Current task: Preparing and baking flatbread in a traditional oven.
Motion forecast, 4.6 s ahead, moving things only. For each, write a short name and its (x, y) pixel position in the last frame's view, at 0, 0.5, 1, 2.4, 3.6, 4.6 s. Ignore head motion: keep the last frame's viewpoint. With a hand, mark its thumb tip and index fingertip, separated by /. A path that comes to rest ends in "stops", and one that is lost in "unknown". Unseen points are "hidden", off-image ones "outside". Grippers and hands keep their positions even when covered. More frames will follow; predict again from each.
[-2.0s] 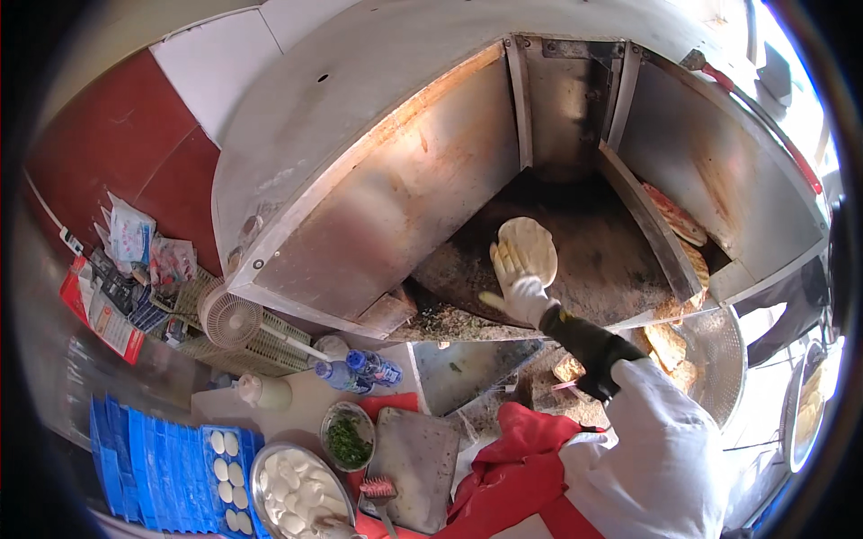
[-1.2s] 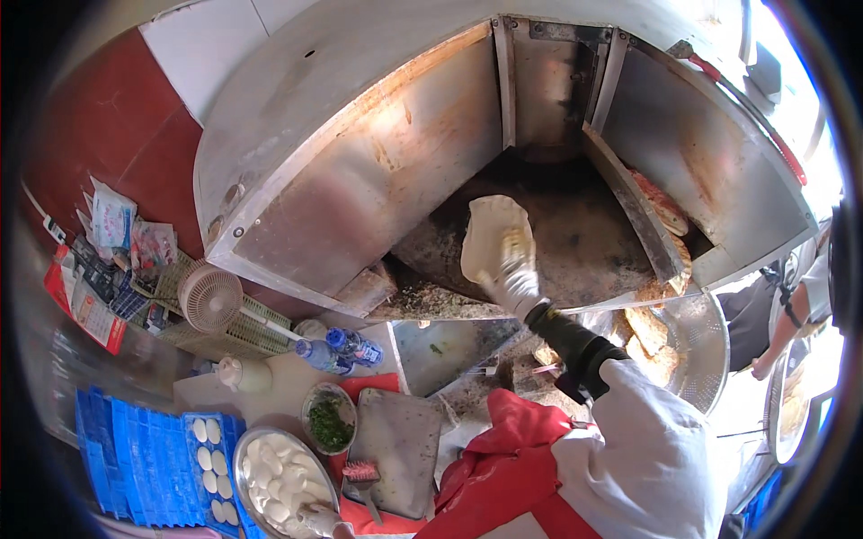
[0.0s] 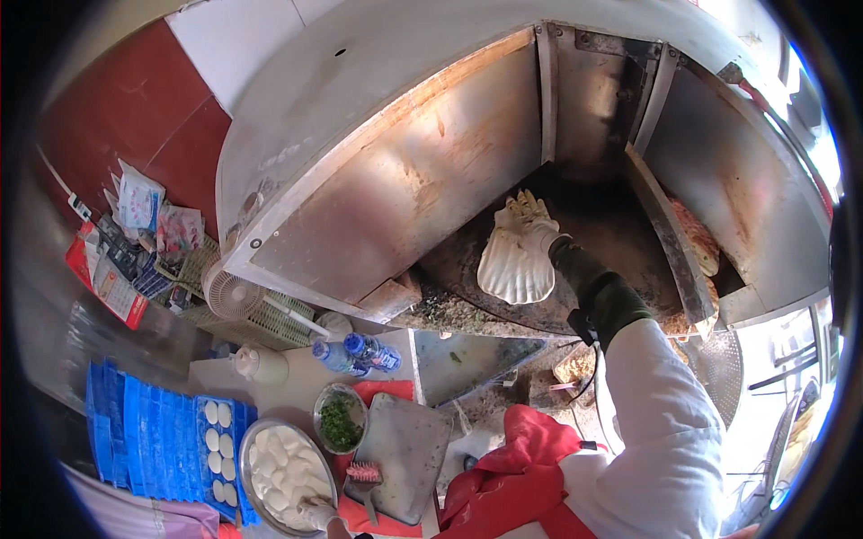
flatbread dough piece: (516, 256) (512, 250) (505, 254) (480, 268) (502, 240) (480, 241)
pink spiked dough roller: (363, 477) (363, 477) (363, 477) (363, 477) (366, 465) (429, 363)
left hand: (314, 500)/(309, 498) (310, 499)/(302, 496) (313, 496)/(303, 497) (321, 494)/(310, 491) (380, 500)/(353, 493) (421, 422)/(410, 394)
right hand: (505, 240)/(513, 203) (449, 318)/(480, 269) (502, 316)/(529, 273) (368, 430)/(349, 430) (503, 220)/(507, 214) (486, 274)/(491, 241)

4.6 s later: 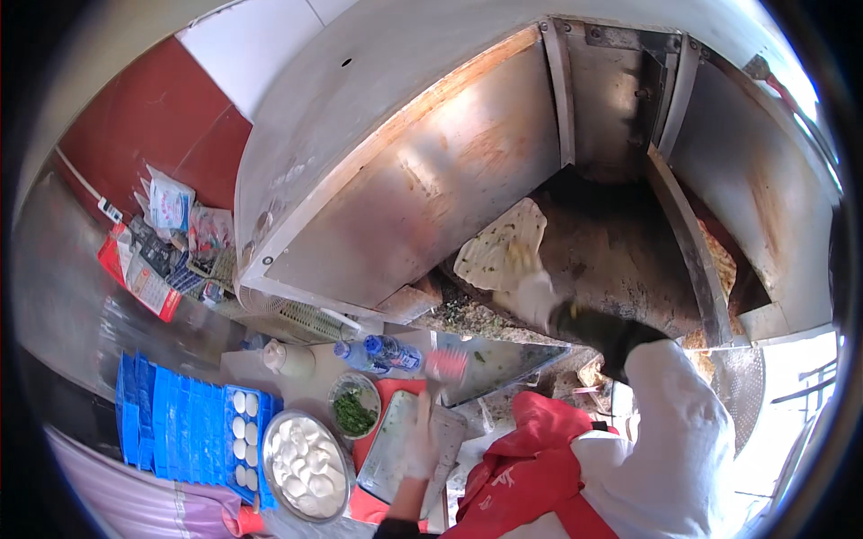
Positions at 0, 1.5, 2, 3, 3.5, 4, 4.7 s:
flatbread dough piece: (502, 247) (480, 243) stops
flatbread dough piece: hidden hidden (329, 459) (428, 429) (426, 433) (504, 297) (551, 235)
pink spiked dough roller: (445, 368) (384, 480) stops
left hand: (434, 424)/(424, 397) (342, 465)/(315, 452) (328, 451)/(332, 445) (421, 430)/(418, 428) (417, 434)/(416, 431) (477, 313)/(482, 303) (421, 475)/(402, 449)
right hand: (508, 278)/(514, 246) (492, 328)/(481, 305) (512, 375)/(504, 350) (441, 448)/(426, 430) (437, 417)/(439, 416) (510, 280)/(506, 267) (531, 249)/(553, 209)

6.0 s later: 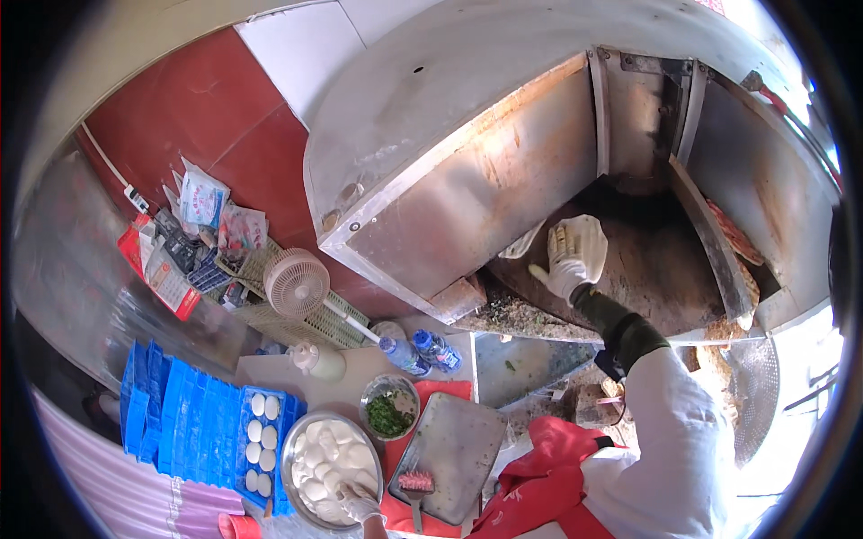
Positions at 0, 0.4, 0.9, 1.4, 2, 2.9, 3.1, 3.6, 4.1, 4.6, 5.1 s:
flatbread dough piece: (578, 248) (572, 257) (567, 257) (565, 254) (556, 260) (550, 252) (555, 252) (545, 257) (536, 249) stops
flatbread dough piece: hidden hidden hidden hidden hidden (353, 494) (353, 489) (331, 510) (461, 435) (463, 440) (526, 321)
left hand: (354, 489)/(341, 489) (359, 487)/(343, 484) (356, 485)/(337, 488) (354, 488)/(335, 491) (349, 495)/(330, 497) (367, 508)/(346, 506) (371, 506)/(361, 500) (324, 519)/(325, 509) (453, 444)/(450, 441) (458, 446)/(451, 443) (501, 330)/(504, 323)
right hand: (532, 271)/(555, 233) (516, 344)/(528, 297) (552, 310)/(578, 268) (534, 300)/(556, 260) (552, 240)/(565, 212) (541, 333)/(566, 291) (524, 284)/(552, 246) (521, 329)/(540, 287) (472, 452)/(449, 431) (463, 437)/(470, 433) (543, 307)/(541, 309)

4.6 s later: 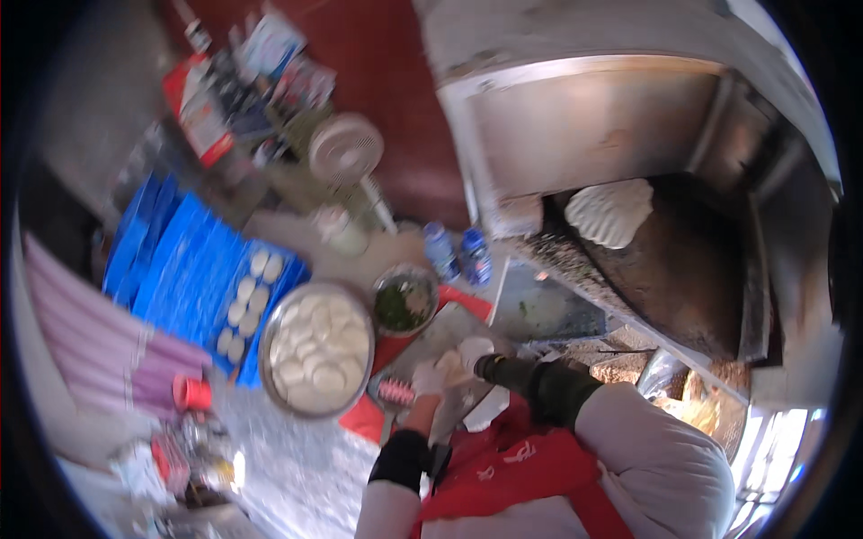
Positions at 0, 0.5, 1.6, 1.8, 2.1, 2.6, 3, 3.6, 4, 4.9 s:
flatbread dough piece: (452, 367) (580, 265) (659, 228) (664, 235) (661, 228) (654, 228) (654, 231) (644, 233) (642, 224) (629, 221)
left hand: (444, 371)/(437, 366) (539, 266)/(542, 261) (311, 395)/(292, 390) (314, 397)/(296, 389) (313, 396)/(300, 388) (318, 392)/(305, 386) (316, 396)/(305, 389) stops
right hand: (454, 363)/(460, 361) (582, 262)/(579, 264) (614, 235)/(647, 216) (619, 260)/(652, 237) (616, 225)/(644, 202) (584, 255)/(623, 226) (597, 276)/(631, 246) (604, 256)/(637, 230) (582, 281)/(618, 248) (567, 270)/(594, 237)

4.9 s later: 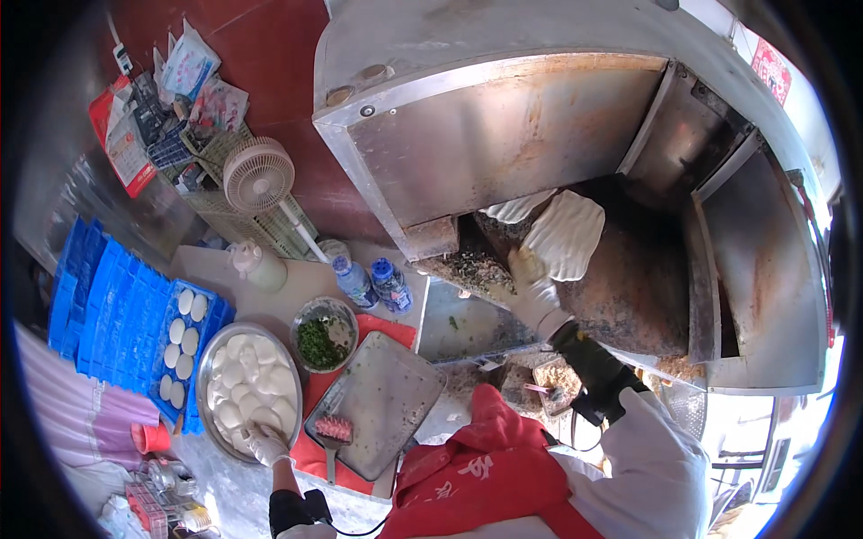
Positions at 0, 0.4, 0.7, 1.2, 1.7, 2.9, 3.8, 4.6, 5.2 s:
flatbread dough piece: (564, 236) (558, 234) (550, 235) (539, 236) (539, 236) (543, 223) (530, 228) (532, 218) (531, 216)
pink spiked dough roller: (333, 431) (333, 431) (333, 431) (333, 431) (333, 431) (333, 431) (333, 431) (333, 431) (413, 340)
left hand: (262, 432)/(249, 426) (263, 426)/(250, 419) (265, 433)/(253, 427) (269, 429)/(255, 424) (264, 430)/(255, 428) (259, 422)/(250, 420) (288, 453)/(272, 441) (331, 449)/(313, 434) (398, 394)/(394, 366)
right hand: (499, 286)/(527, 250) (543, 285)/(557, 259) (530, 290)/(534, 267) (355, 352)/(353, 349) (333, 381)/(332, 375) (551, 227)/(549, 217) (533, 190)/(533, 193) (545, 201)/(556, 187) (539, 222)/(549, 205)

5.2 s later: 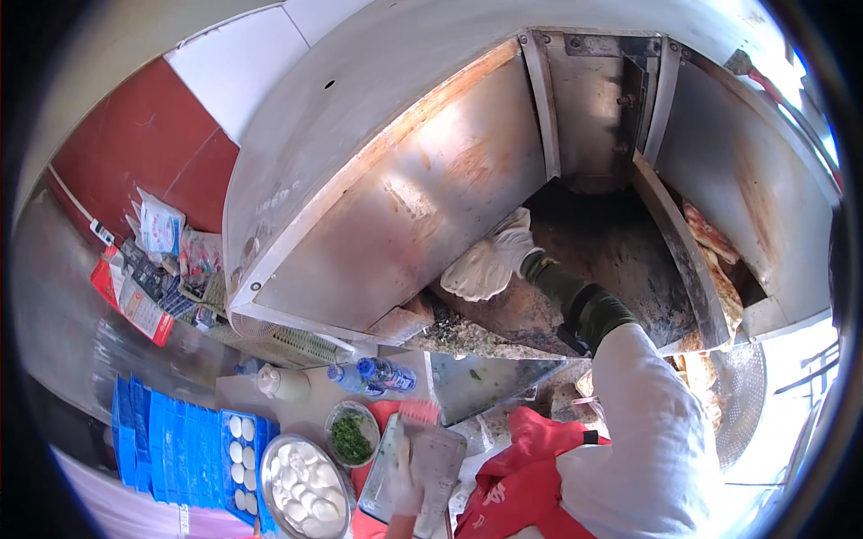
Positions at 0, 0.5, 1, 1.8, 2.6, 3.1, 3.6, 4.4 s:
flatbread dough piece: hidden hidden hidden (335, 505) (419, 454) (425, 463) (456, 346) (533, 251)
pink spiked dough roller: (418, 416) (483, 247) (408, 466) (393, 514) stops
left hand: (416, 467)/(405, 444) (468, 313)/(461, 276) (416, 512)/(404, 489) (352, 503)/(344, 499) (413, 453)/(414, 452) (422, 464)/(418, 460) (429, 352)/(442, 345) (350, 445)/(345, 435)
right hand: (498, 262)/(503, 240) (518, 259)/(519, 235) (530, 220)/(531, 212) (494, 359)/(476, 341) (435, 471)/(420, 448) (434, 449)/(435, 444) (471, 323)/(463, 316) (507, 260)/(529, 222)

